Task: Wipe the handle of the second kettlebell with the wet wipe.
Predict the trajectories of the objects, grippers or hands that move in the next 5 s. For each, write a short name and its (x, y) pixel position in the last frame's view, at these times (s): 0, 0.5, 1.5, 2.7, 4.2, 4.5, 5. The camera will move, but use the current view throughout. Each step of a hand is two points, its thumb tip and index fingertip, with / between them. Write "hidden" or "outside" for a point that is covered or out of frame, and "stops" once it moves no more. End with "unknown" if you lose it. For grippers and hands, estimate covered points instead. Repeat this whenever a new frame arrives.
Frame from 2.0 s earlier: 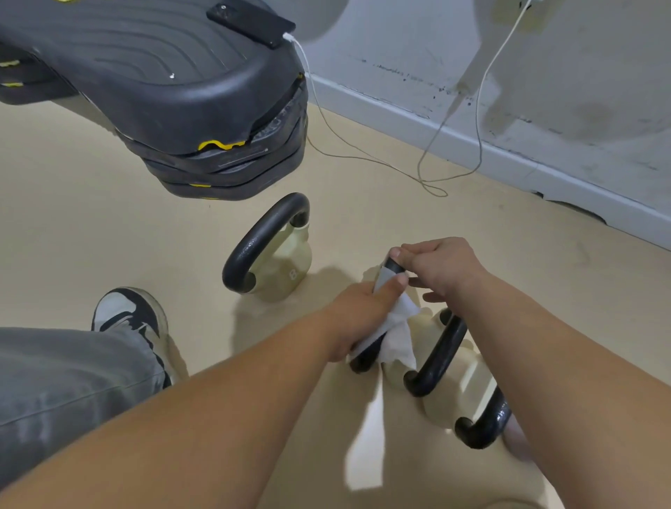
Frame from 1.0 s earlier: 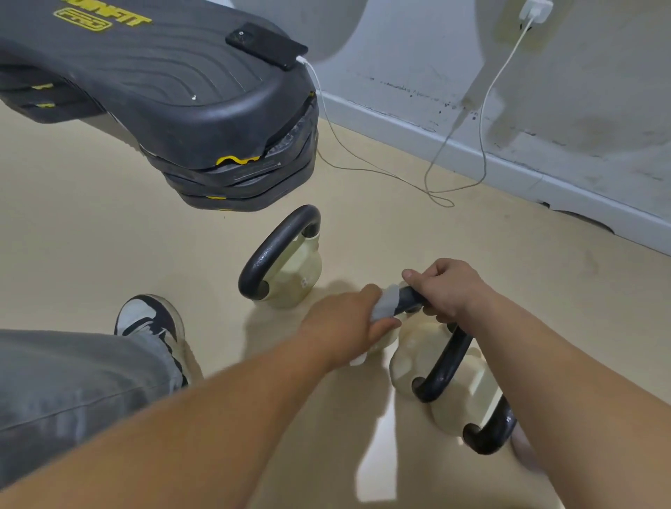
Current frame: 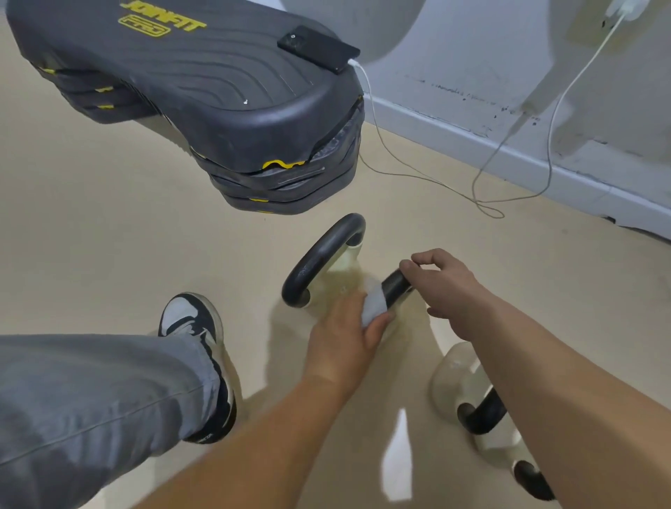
white wet wipe: (373, 305) (398, 255) (405, 264) (388, 261) (368, 260) (378, 286) (366, 271)
large cream kettlebell with black handle: (384, 302) (347, 312) stops
left hand: (385, 311)/(367, 302) (389, 278)/(393, 267) (394, 279)/(395, 257) (329, 315)/(349, 297) (324, 323)/(336, 309) (321, 335)/(327, 339) (340, 299)/(347, 316)
right hand: (406, 259)/(410, 259) (405, 248)/(391, 252) (417, 265)/(399, 265) (374, 275)/(417, 274) (376, 263)/(372, 260) (341, 307)/(379, 263) (383, 251)/(382, 245)

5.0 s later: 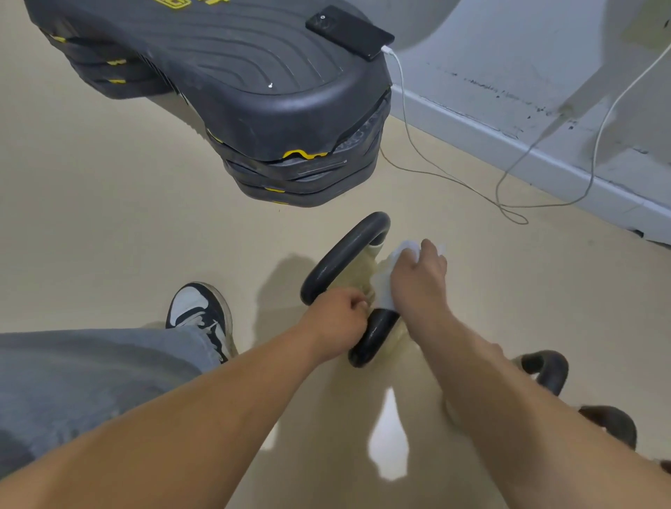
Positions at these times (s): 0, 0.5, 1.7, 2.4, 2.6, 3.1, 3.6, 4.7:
white wet wipe: (390, 275) (397, 277) (425, 248) (410, 246) (409, 265) (408, 262) (382, 335) (405, 299)
left hand: (362, 303)/(368, 322) (339, 331)/(352, 322) (344, 327)/(359, 317) (348, 325)/(359, 314) (343, 331)/(355, 332) (344, 329)/(355, 321) (327, 345)/(338, 331) (392, 311)/(404, 314)
right hand: (411, 255)/(407, 249) (414, 254)/(443, 263) (403, 265)/(431, 247) (410, 256)/(434, 235) (395, 281)/(422, 270) (403, 257)/(398, 260) (350, 362)/(384, 299) (435, 265)/(386, 290)

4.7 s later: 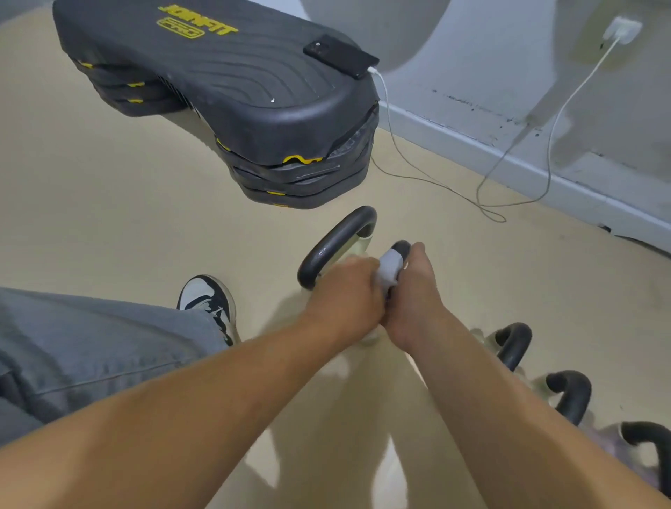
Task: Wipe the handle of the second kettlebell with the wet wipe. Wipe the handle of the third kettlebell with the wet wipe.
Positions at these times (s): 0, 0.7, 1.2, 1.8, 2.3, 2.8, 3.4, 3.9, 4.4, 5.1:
white wet wipe: (388, 270) (388, 288) (382, 292) (421, 249) (415, 260) (408, 270) (401, 270) (407, 312) (414, 369) (517, 431)
left hand: (376, 280)/(387, 283) (373, 269)/(380, 287) (396, 292)/(390, 289) (396, 257)/(403, 240) (403, 260)/(410, 249) (412, 241)/(402, 235) (392, 286)/(391, 244) (373, 371)/(373, 371) (430, 401)/(426, 372) (508, 404)/(506, 392)
right hand: (412, 240)/(373, 267) (400, 234)/(402, 244) (406, 236)/(399, 247) (443, 240)/(424, 247) (439, 261)/(425, 264) (422, 267)/(413, 264) (423, 286)/(410, 291) (407, 315)/(390, 336) (416, 366)/(409, 374) (542, 351)/(523, 382)

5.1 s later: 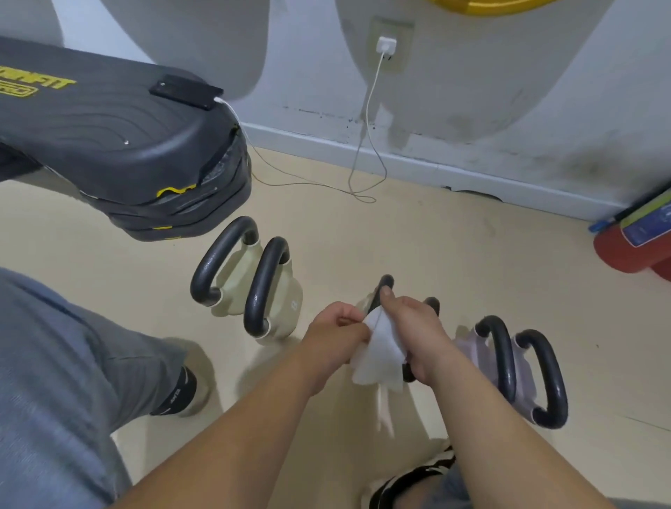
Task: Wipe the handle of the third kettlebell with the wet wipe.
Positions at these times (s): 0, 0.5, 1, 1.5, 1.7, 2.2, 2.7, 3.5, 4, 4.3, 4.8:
white wet wipe: (380, 352) (371, 329) (372, 308) (361, 317) (359, 317) (381, 293) (386, 287) (366, 289) (347, 311) (339, 313) (322, 311)
small cream kettlebell with black handle: (380, 296) (380, 296) (380, 296) (380, 296) (380, 296) (380, 296) (380, 296) (366, 300) (339, 317) stops
left hand: (368, 334)/(368, 327) (352, 311)/(347, 316) (350, 288)/(348, 292) (339, 321)/(335, 306) (326, 324)/(327, 308) (326, 328)/(330, 307) (390, 306)/(376, 304) (372, 286)/(365, 312) (337, 332)/(333, 320) (324, 335)/(323, 319) (364, 312)/(366, 306)
right hand: (382, 287)/(378, 315) (381, 295)/(376, 312) (403, 282)/(414, 264) (371, 296)/(370, 301) (369, 283)/(369, 295) (374, 282)/(383, 295) (394, 261)/(391, 263) (367, 264)/(362, 274) (357, 294)/(354, 300) (355, 291)/(351, 299) (379, 282)/(365, 293)

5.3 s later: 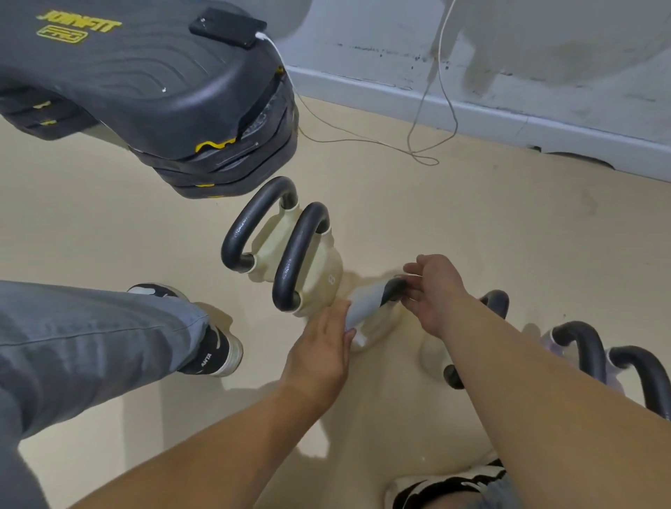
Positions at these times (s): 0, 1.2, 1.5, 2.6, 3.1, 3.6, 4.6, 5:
white wet wipe: (365, 304) (382, 295) hidden hidden (376, 298) (371, 294) (363, 295) (360, 296)
left hand: (351, 329)/(349, 302) (391, 318)/(370, 286) (394, 300)/(401, 288) (386, 291)/(391, 289) (359, 330)/(360, 287) (372, 372)/(378, 300) (314, 327)/(328, 302) (331, 321)/(339, 312)
right hand: (416, 265)/(400, 272) (399, 279)/(396, 279) (420, 277)/(410, 275) (434, 269)/(420, 274) (412, 285)/(400, 287) (365, 304)/(360, 333) unknown

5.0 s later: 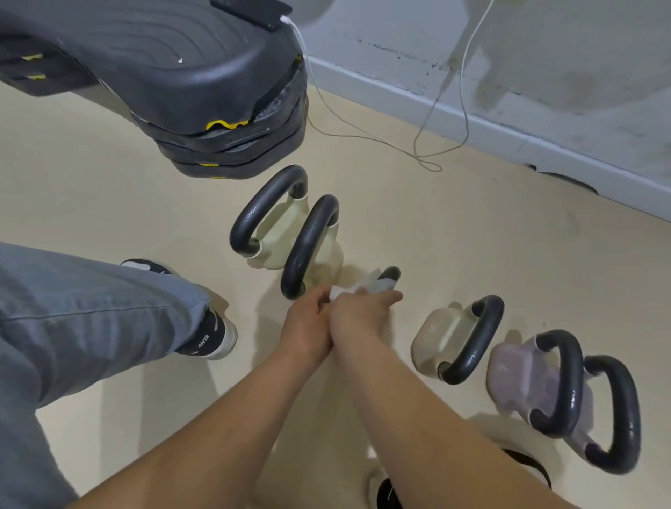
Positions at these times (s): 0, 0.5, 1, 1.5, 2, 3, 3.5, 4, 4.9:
white wet wipe: (367, 289) (378, 292) (372, 298) (386, 280) (379, 269) (374, 287) (362, 288) (359, 268) (436, 343)
small cream kettlebell with black handle: (380, 289) (380, 289) (380, 289) (380, 289) (380, 289) (380, 289) (374, 274) (366, 254) (371, 282)
left hand: (339, 310)/(347, 302) (319, 323)/(332, 306) (297, 345)/(307, 329) (305, 342)/(316, 327) (328, 337)/(337, 320) (386, 322)/(373, 287) (375, 288)/(369, 295) (371, 266)/(369, 272) (439, 287)/(436, 303)
right hand: (363, 291)/(401, 291) (378, 268)/(379, 268) (330, 347)/(339, 345) (329, 298)/(346, 318) (374, 272)/(397, 254) (405, 273)/(391, 297) (370, 262)/(372, 270) (367, 233)/(367, 248) (544, 307)/(515, 314)

